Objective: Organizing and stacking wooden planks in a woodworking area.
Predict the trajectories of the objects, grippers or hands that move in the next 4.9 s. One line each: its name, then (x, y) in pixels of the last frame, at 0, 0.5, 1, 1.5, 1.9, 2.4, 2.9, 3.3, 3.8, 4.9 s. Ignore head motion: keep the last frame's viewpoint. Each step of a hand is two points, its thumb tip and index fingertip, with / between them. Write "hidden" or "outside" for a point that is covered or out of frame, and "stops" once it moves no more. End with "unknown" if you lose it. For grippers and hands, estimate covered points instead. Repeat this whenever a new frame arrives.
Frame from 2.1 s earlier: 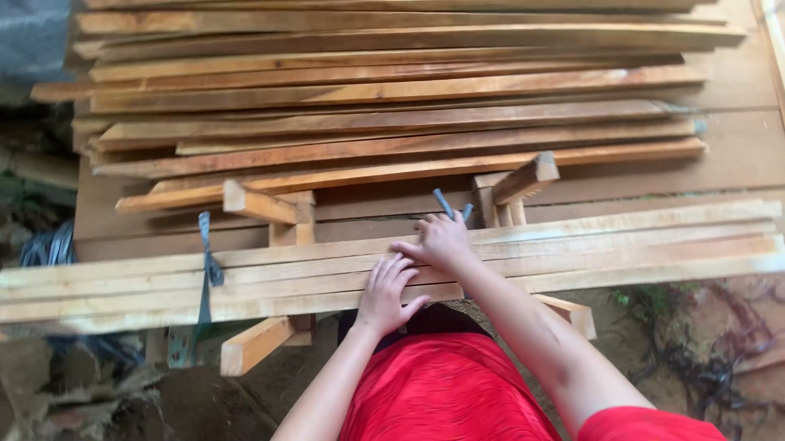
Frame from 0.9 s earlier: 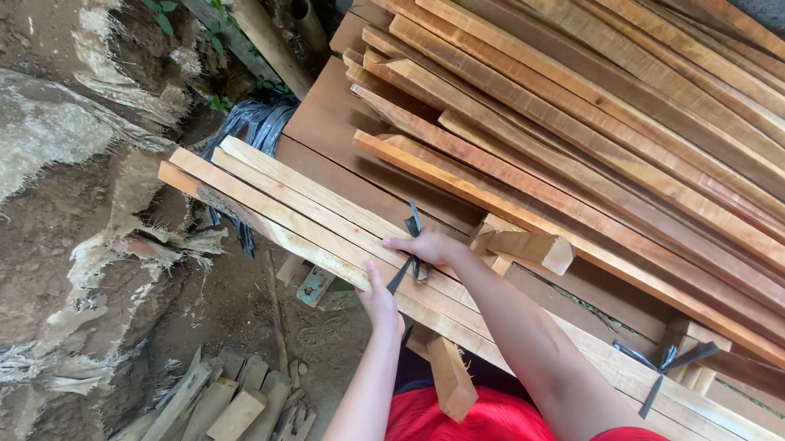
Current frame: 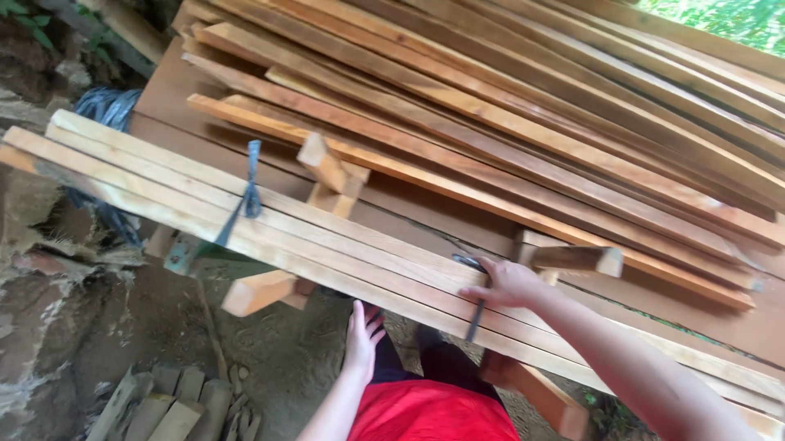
tied bundle of pale wooden planks: (399, 279) (408, 289) (421, 286) (430, 282) (431, 277) (428, 272) (414, 272) (420, 277) (465, 312) outside
left hand: (357, 305)/(369, 302) (378, 291)/(387, 298) (380, 295)/(374, 298) (419, 310)/(410, 312) (428, 316)/(417, 315) (404, 299)/(405, 288) (356, 286)/(357, 289) (357, 283)/(361, 286) (373, 330)/(377, 295) outside
right hand: (461, 293)/(477, 259) (476, 302)/(497, 275) (552, 311)/(568, 291) (545, 309)/(554, 300) (547, 305)/(548, 297) (518, 301)/(524, 261) (479, 286)/(478, 254) (474, 283)/(478, 261) (544, 332)/(544, 288) outside

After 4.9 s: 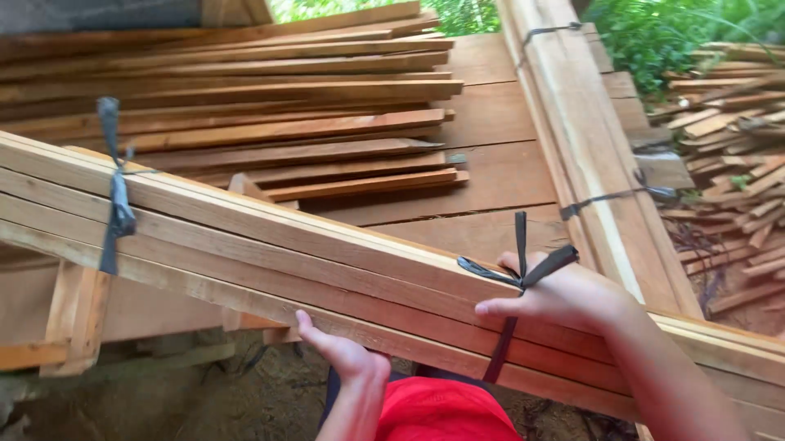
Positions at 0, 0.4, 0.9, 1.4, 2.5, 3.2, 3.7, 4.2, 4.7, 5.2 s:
tied bundle of pale wooden planks: (392, 298) (476, 303) (555, 229) (599, 189) (581, 165) (578, 166) (594, 164) (590, 162) (597, 162) (589, 172)
left hand: (294, 317)/(316, 294) (387, 277)/(413, 259) (495, 189)/(501, 193) (569, 134)/(559, 153) (559, 121)/(544, 135) (565, 146)/(538, 152) (575, 169)/(575, 191) (578, 172)/(577, 190) (584, 179)/(572, 186) (588, 201)/(559, 207)
right hand: (475, 315)/(501, 278) (555, 340)/(573, 321) (625, 279)/(636, 274) (644, 232)/(642, 245) (621, 200)/(617, 221) (614, 200)/(608, 216) (639, 188)/(609, 197) (638, 186)/(611, 196) (641, 190)/(612, 195) (635, 199)/(617, 207)

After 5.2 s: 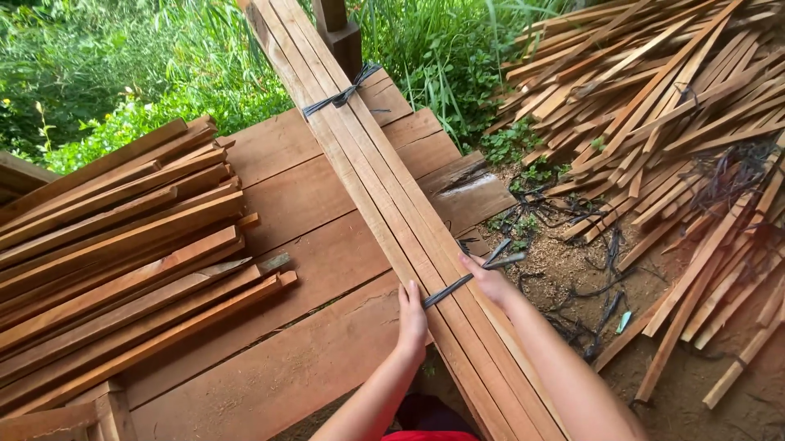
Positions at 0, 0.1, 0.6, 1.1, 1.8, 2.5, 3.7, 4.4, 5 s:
tied bundle of pale wooden planks: (411, 239) (408, 237) (403, 247) (423, 266) (498, 278) (532, 290) (546, 270) (519, 268) (390, 154)
left hand: (412, 281)/(401, 282) (416, 297)/(408, 296) (438, 383)/(422, 367) outside/(491, 437) outside outside (541, 435)/(535, 413) outside/(528, 423) outside
right hand: (461, 255)/(462, 254) (462, 269)/(466, 265) (525, 410)/(550, 373) outside outside outside outside outside outside

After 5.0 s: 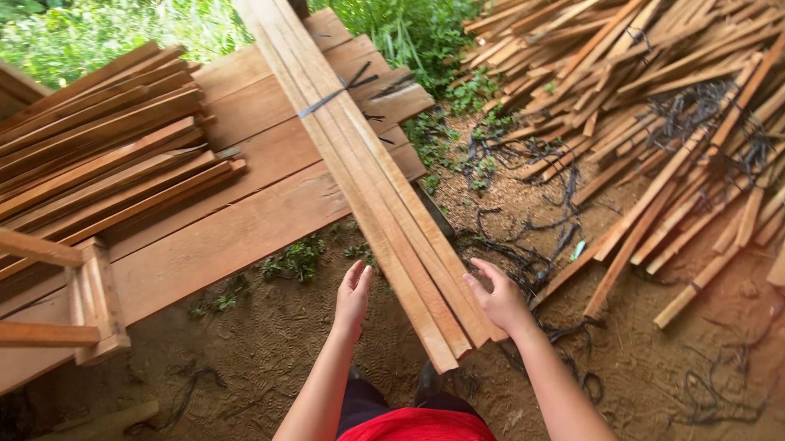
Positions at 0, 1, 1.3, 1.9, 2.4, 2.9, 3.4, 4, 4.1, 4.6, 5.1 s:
orange wooden plank: (43, 255) (43, 255) (43, 255) (43, 255) (43, 255) (43, 255) (34, 306) (28, 314) (26, 312) (13, 312) (13, 312)
gray-brown plank with pointed tip: (37, 229) (37, 229) (37, 229) (37, 229) (37, 229) (37, 229) (37, 229) (37, 229) (37, 229) (37, 229) (25, 284)
reddish plank with blue end: (37, 244) (37, 244) (37, 244) (37, 244) (37, 244) (37, 244) (37, 244) (37, 244) (37, 244) (12, 299) outside
left hand: (367, 270)/(362, 260) (63, 433)/(70, 419) outside/(0, 382) outside outside outside (12, 334)/(13, 321) (15, 343)/(20, 331) (11, 340)/(13, 332) (14, 330)/(10, 321) (8, 320)/outside
right hand: (464, 279)/(472, 263) (155, 346)/(162, 319) (130, 279)/(137, 260) outside outside outside (38, 314)/(45, 291) (51, 306)/(49, 296) (50, 307)/(49, 296) (47, 293)/(51, 272) (44, 278)/(48, 258)

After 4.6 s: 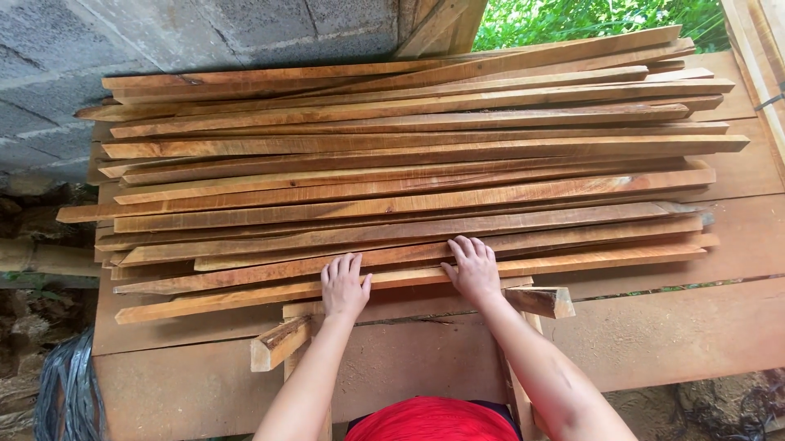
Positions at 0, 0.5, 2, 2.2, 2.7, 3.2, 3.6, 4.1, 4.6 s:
short yellowish wooden plank: (415, 241) (415, 241) (436, 230) (438, 241) (423, 302) (422, 336) (422, 322) (419, 323) (419, 383)
gray-brown plank with pointed tip: (411, 230) (411, 230) (416, 264) stops
left hand: (370, 274)/(356, 254) (366, 258)/(351, 230) (377, 251)/(365, 229) (370, 258)/(366, 238) (372, 334)/(341, 299) (380, 355)/(372, 334) (378, 338)/(374, 317) (381, 336)/(369, 312) (377, 398)/(365, 372)
right hand: (444, 263)/(453, 237) (448, 243)/(462, 220) (441, 244)/(457, 221) (462, 250)/(471, 226) (463, 333)/(489, 290) (431, 350)/(442, 327) (431, 332)/(437, 311) (425, 334)/(437, 311) (425, 395)/(438, 368)

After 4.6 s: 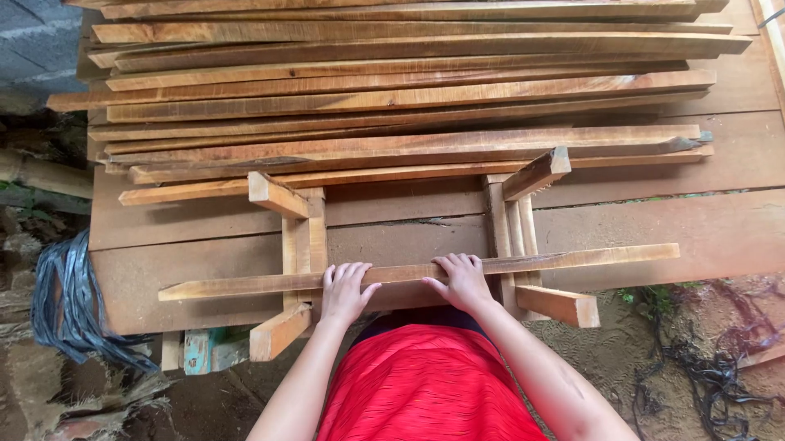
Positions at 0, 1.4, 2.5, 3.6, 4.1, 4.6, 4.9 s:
left hand: (379, 286)/(367, 264) (384, 297)/(374, 278) (381, 291)/(374, 281) (373, 177)/(356, 148) (360, 151)/(346, 133) stops
right hand: (425, 280)/(438, 259) (425, 281)/(439, 269) (417, 293)/(440, 278) (426, 171)/(443, 140) (424, 146)/(442, 120) (423, 152)/(446, 130) (427, 145)/(444, 116)

